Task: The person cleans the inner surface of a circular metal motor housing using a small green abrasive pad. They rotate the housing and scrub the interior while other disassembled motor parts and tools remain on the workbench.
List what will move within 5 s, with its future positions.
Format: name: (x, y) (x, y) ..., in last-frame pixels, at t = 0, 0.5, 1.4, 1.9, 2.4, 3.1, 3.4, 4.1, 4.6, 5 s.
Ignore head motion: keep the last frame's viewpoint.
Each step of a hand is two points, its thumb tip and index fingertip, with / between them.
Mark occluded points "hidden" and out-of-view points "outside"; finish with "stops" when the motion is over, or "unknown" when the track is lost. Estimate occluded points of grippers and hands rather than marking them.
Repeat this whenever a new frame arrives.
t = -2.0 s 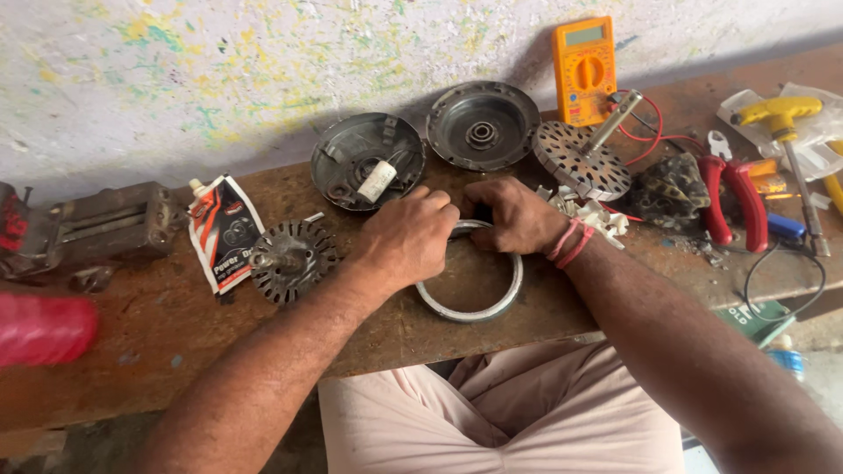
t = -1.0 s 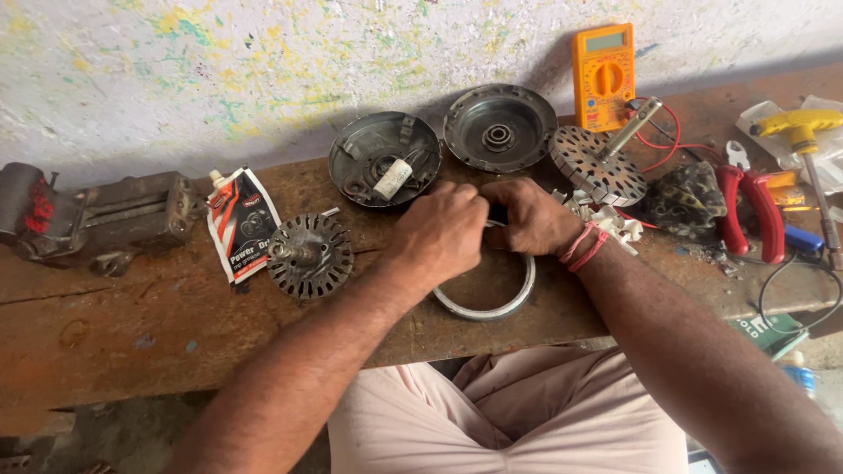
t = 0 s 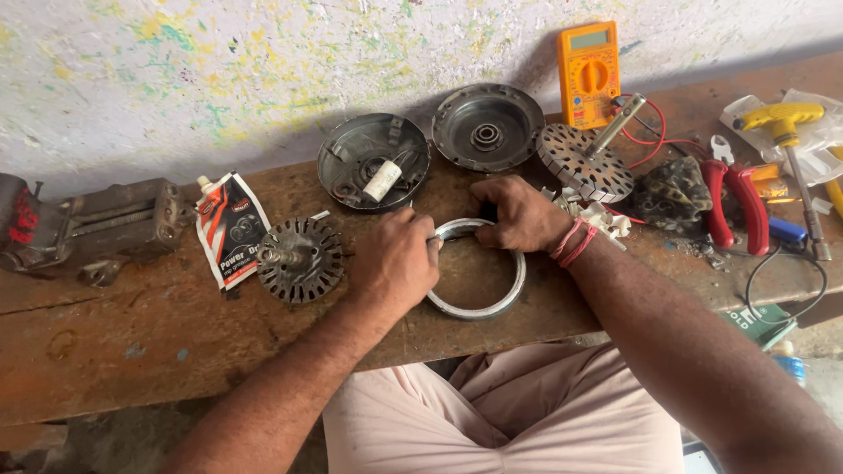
left hand: (439, 246)/(425, 238) (451, 230)/(448, 215) (450, 233)/(446, 223) (445, 236)/(443, 222) (438, 236)/(437, 228) (450, 231)/(450, 223) (427, 238)/(425, 233) (453, 227)/(451, 224) stops

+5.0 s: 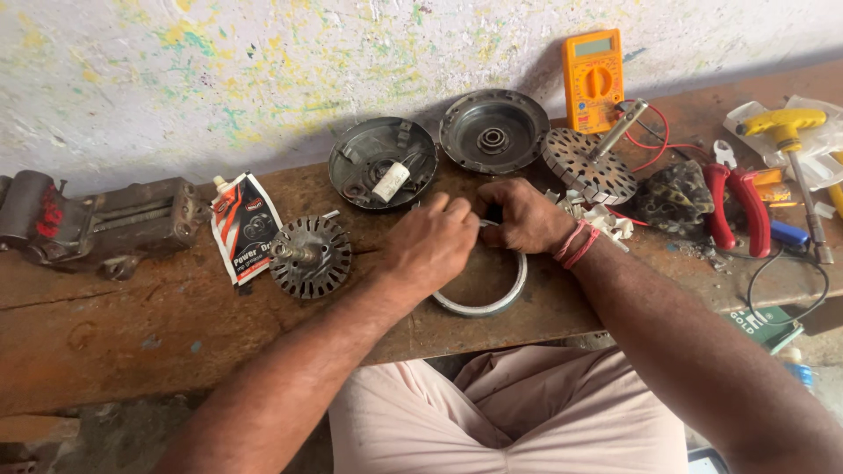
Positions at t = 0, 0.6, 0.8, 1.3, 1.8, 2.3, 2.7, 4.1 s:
circular metal housing ring: (477, 267) (474, 267) (475, 268) (467, 269) (467, 269) (483, 268) (491, 279) (495, 270)
small green abrasive pad: hidden hidden hidden (410, 227) (562, 242) (546, 262) hidden hidden
left hand: (460, 229)/(454, 227) (456, 232)/(451, 229) (475, 227)/(476, 218) (431, 233)/(425, 221) (456, 312)/(466, 304) (456, 243)/(444, 218) (466, 264)/(448, 224) (452, 261)/(451, 238)
right hand: (484, 238)/(484, 219) (487, 235)/(483, 217) (486, 230)/(473, 213) (482, 196)/(501, 202) (540, 251)/(542, 256) (553, 268)/(541, 261) (509, 256)/(510, 249) (475, 249)/(469, 242)

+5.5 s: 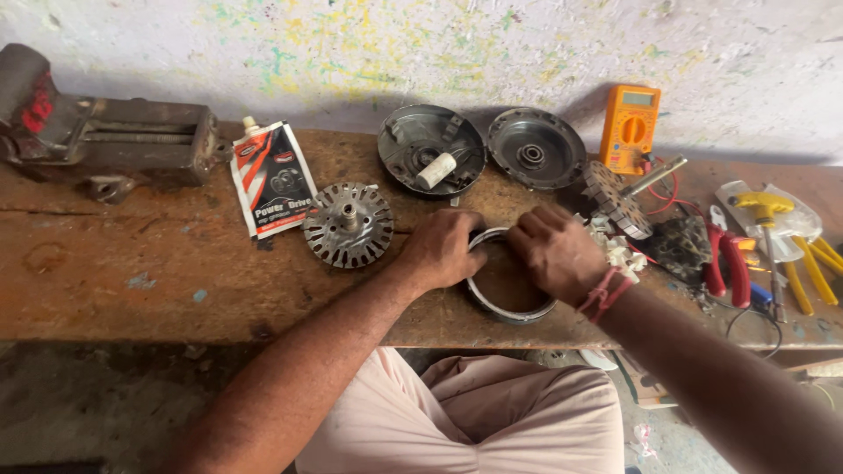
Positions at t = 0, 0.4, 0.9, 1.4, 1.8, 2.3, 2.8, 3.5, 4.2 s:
right hand: (518, 251)/(515, 239) (508, 251)/(497, 233) (512, 249)/(506, 234) (523, 248)/(516, 234) (513, 248)/(509, 232) (522, 252)/(522, 240) (536, 251)/(539, 248) (535, 239)/(533, 235) (524, 253)/(522, 233)

